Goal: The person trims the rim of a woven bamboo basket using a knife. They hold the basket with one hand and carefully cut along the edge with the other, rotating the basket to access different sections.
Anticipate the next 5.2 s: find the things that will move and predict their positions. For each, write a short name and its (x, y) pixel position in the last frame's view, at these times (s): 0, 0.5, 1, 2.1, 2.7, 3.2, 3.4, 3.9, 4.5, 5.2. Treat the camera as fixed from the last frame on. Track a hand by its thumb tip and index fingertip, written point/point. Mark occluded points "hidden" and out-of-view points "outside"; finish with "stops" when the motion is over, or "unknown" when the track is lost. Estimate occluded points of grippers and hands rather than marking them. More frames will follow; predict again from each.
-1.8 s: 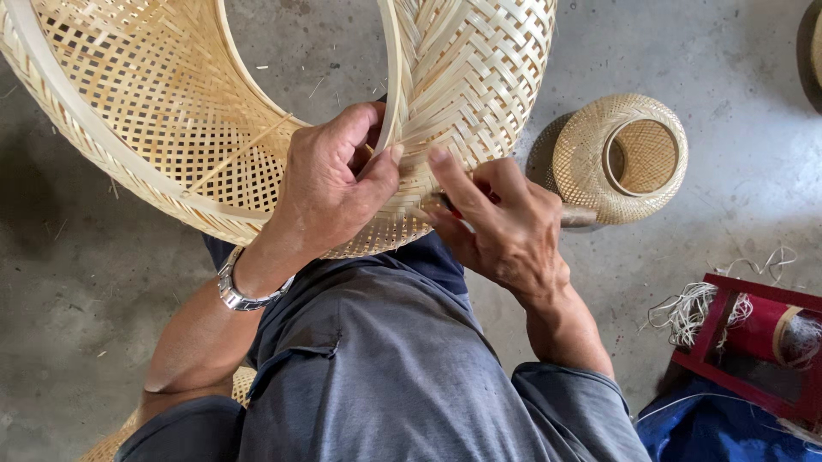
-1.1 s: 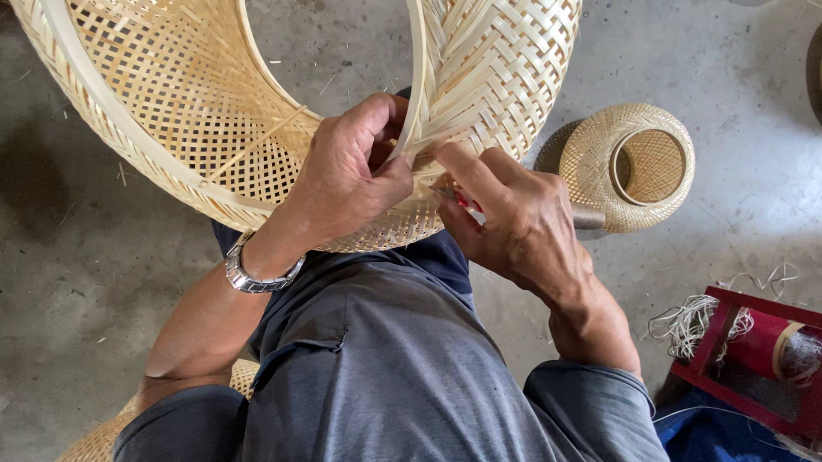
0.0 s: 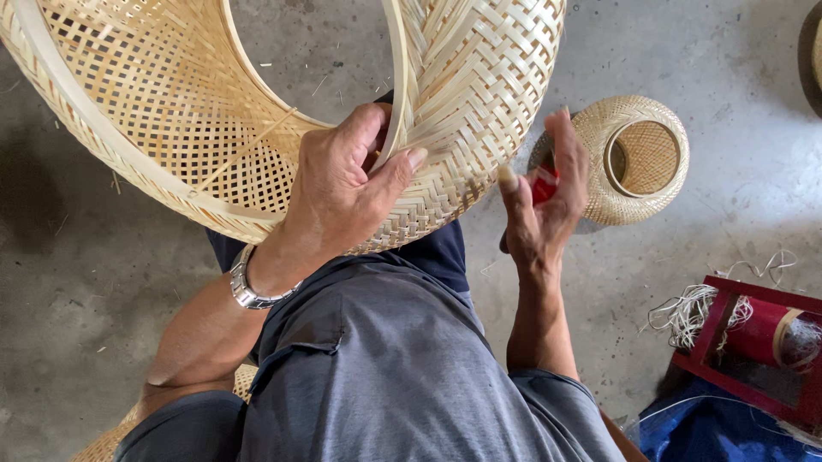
large woven bamboo basket: (283, 80) (280, 72) (278, 61) (243, 66) (253, 75) (260, 77) (261, 78) (256, 74) stops
knife with red band and wooden handle: (537, 195) (515, 197) (519, 203) (525, 213) (510, 197) (511, 197) (514, 197) (529, 201) (539, 203) (519, 182)
left hand: (422, 151)/(411, 129) (425, 163)/(408, 130) (417, 113)/(421, 96) (419, 147)/(420, 86) (422, 161)/(417, 103) (424, 170)/(421, 117) (424, 169)/(420, 119) (423, 167)/(418, 121) (423, 166)/(419, 118) (415, 165)/(422, 112)
right hand: (493, 175)/(552, 121) (472, 190)/(536, 110) (464, 188)/(541, 105) (524, 176)/(509, 172) (458, 178)/(488, 149) (446, 183)/(467, 147) (446, 184)/(465, 146) (453, 184)/(472, 140) (456, 181)/(468, 144) (445, 176)/(452, 135)

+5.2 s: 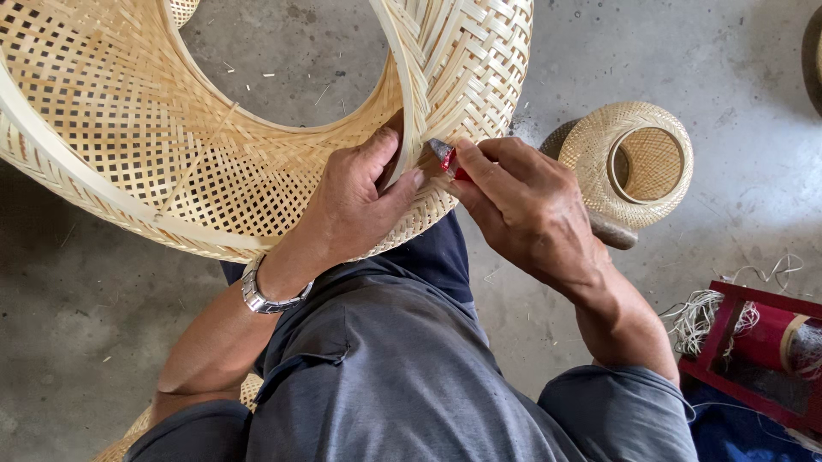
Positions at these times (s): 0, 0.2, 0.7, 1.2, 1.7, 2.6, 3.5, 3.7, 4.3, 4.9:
large woven bamboo basket: (259, 86) (259, 86) (257, 83) (255, 83) (253, 83) (254, 84) (257, 82) (258, 84) (273, 85) (283, 87)
knife with red band and wooden handle: (524, 190) (521, 192) (511, 193) (499, 197) (503, 207) (518, 203) (521, 171) (518, 177) (520, 172) (530, 173)
left hand: (420, 174)/(425, 121) (418, 172)/(422, 120) (414, 171)/(422, 116) (402, 165)/(417, 92) (408, 160)/(420, 99) (411, 162)/(418, 114) (429, 134)/(404, 149) (429, 124)/(397, 145) (447, 118)/(415, 126) (423, 90)/(430, 109)
right hand: (450, 184)/(456, 144) (453, 184)/(455, 146) (448, 183)/(451, 144) (447, 185)/(447, 148) (441, 193)/(447, 153) (451, 188)/(466, 132) (483, 148)/(518, 93) (471, 153)/(508, 102) (480, 164)/(542, 81) (474, 171)/(539, 80)

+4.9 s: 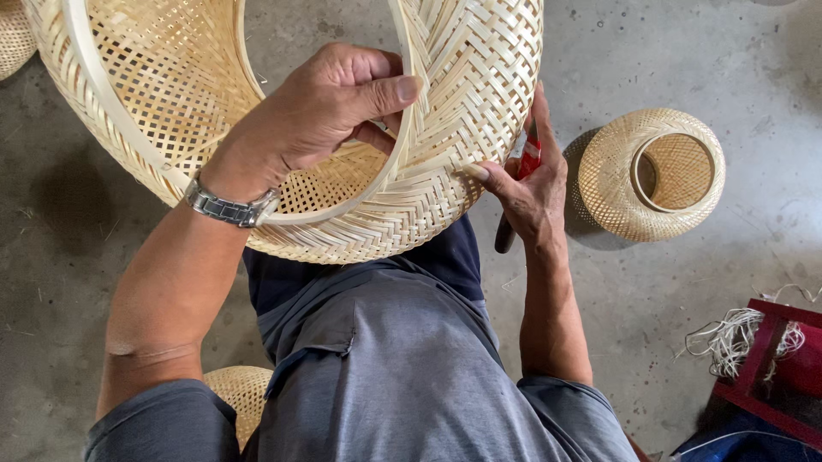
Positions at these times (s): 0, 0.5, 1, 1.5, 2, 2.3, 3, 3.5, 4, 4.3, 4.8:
large woven bamboo basket: (285, 85) (292, 80) (284, 73) (285, 76) (319, 85) (322, 56) (280, 55) (286, 68) (249, 48) (242, 60) (251, 68)
knife with red band and wooden handle: (524, 173) (526, 185) (505, 204) (506, 201) (561, 151) (530, 181) (515, 179) (566, 140) (502, 184) (477, 192) (478, 195)
left hand: (410, 86)/(423, 107) (429, 64)/(452, 52) (428, 87)/(450, 82) (432, 109)/(446, 66) (447, 50)/(447, 69) (461, 46)/(449, 65) (449, 163)/(416, 165) (383, 98)/(371, 124) (431, 70)/(403, 60) (421, 97)/(403, 79) (406, 97)/(409, 73)
right hand: (467, 169)/(535, 83) (475, 180)/(543, 95) (407, 206)/(464, 111) (402, 220)/(440, 125) (499, 139)/(582, 65) (470, 159)/(567, 95) (428, 185)/(461, 86) (499, 147)/(587, 43) (440, 175)/(528, 87) (418, 187)/(498, 104) (421, 187)/(499, 106)

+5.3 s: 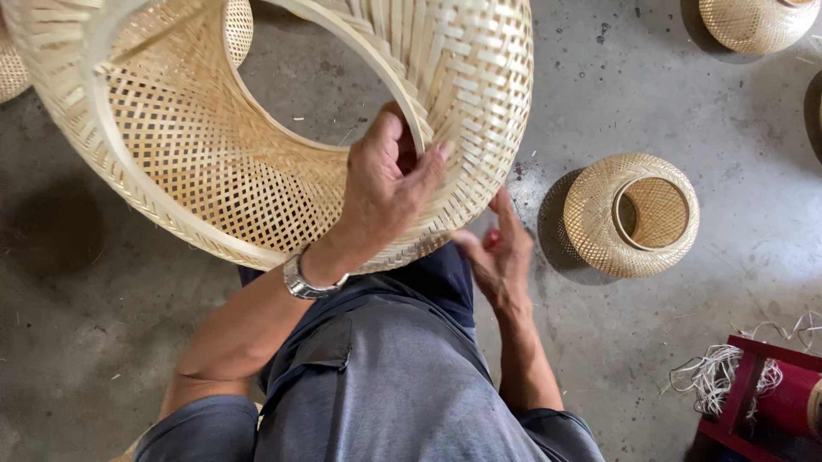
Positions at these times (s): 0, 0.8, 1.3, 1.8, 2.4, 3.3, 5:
large woven bamboo basket: (272, 90) (332, 92) (341, 80) (272, 47) (268, 89) (310, 106) (344, 133)
knife with red band and wooden handle: (492, 241) (569, 143) (574, 151) (498, 220) (495, 186) (475, 219) (489, 139)
left hand: (449, 146)/(439, 127) (463, 193)/(472, 162) (373, 12)/(387, 25) (435, 60)/(435, 62) (415, 145)/(411, 145) (395, 82)/(396, 81) (133, 126)/(157, 108)
right hand: (453, 231)/(502, 178) (490, 140)/(592, 49) (503, 144)/(573, 64) (481, 168)/(491, 151) (475, 138)/(492, 98) (457, 170)/(462, 146) (500, 54)/(494, 89)

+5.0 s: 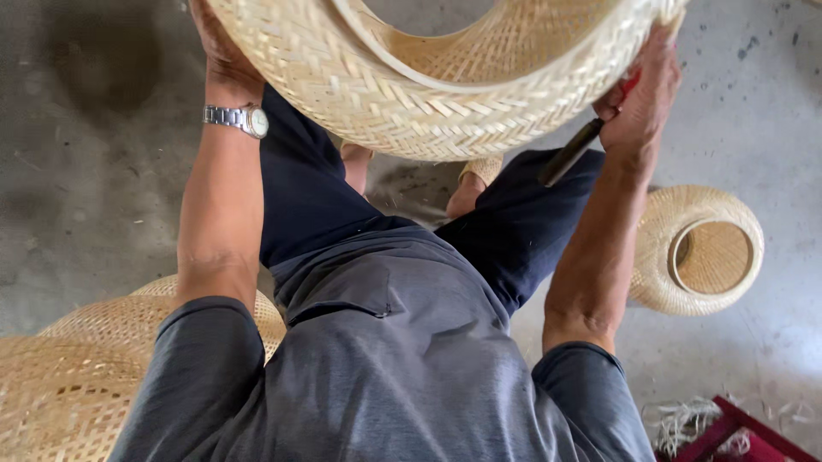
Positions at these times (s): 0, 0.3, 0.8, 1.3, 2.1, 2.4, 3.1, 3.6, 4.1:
large woven bamboo basket: (439, 54) (406, 51) (377, 5) (395, 7) outside (446, 7) (425, 2) (427, 42) (431, 59)
knife with red band and wooden handle: (601, 118) (584, 119) (573, 139) (564, 142) hidden hidden (578, 162) (690, 96) (694, 94)
left hand: outside outside outside outside (232, 18)/outside (243, 25)/outside (257, 6)/outside (275, 29)/(298, 46) (276, 38)/(291, 48)
right hand: (671, 15)/(635, 58) (615, 50)/(609, 41) (595, 97)/(609, 42) (585, 103)/(571, 91) (605, 123)/(575, 86) (612, 124)/(569, 86) (650, 95)/(604, 86) outside (738, 10)/outside

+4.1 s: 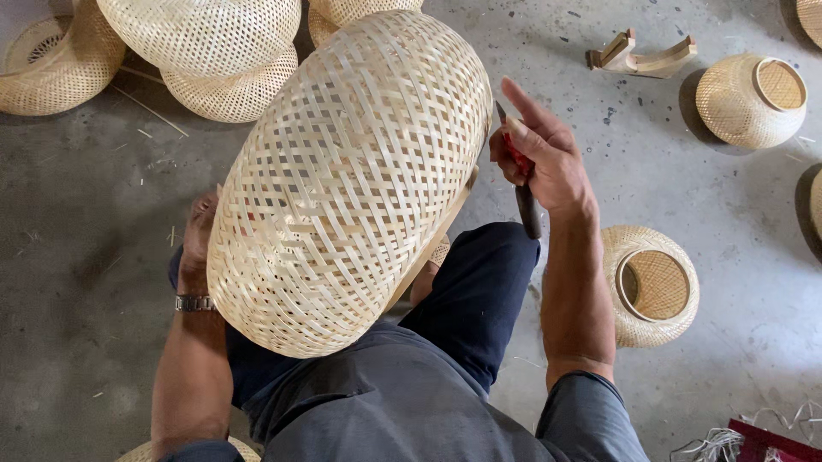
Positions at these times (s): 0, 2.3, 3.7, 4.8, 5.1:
large woven bamboo basket: (349, 184) hidden hidden (16, 322) (88, 310)
knife with red band and wooden handle: (519, 171) (395, 280) (377, 263) (377, 276) (385, 300)
right hand: (515, 122)/(505, 80) (361, 266)/(363, 269) (344, 256)/(350, 256) (344, 256)/(350, 259) (348, 270)/(354, 278)

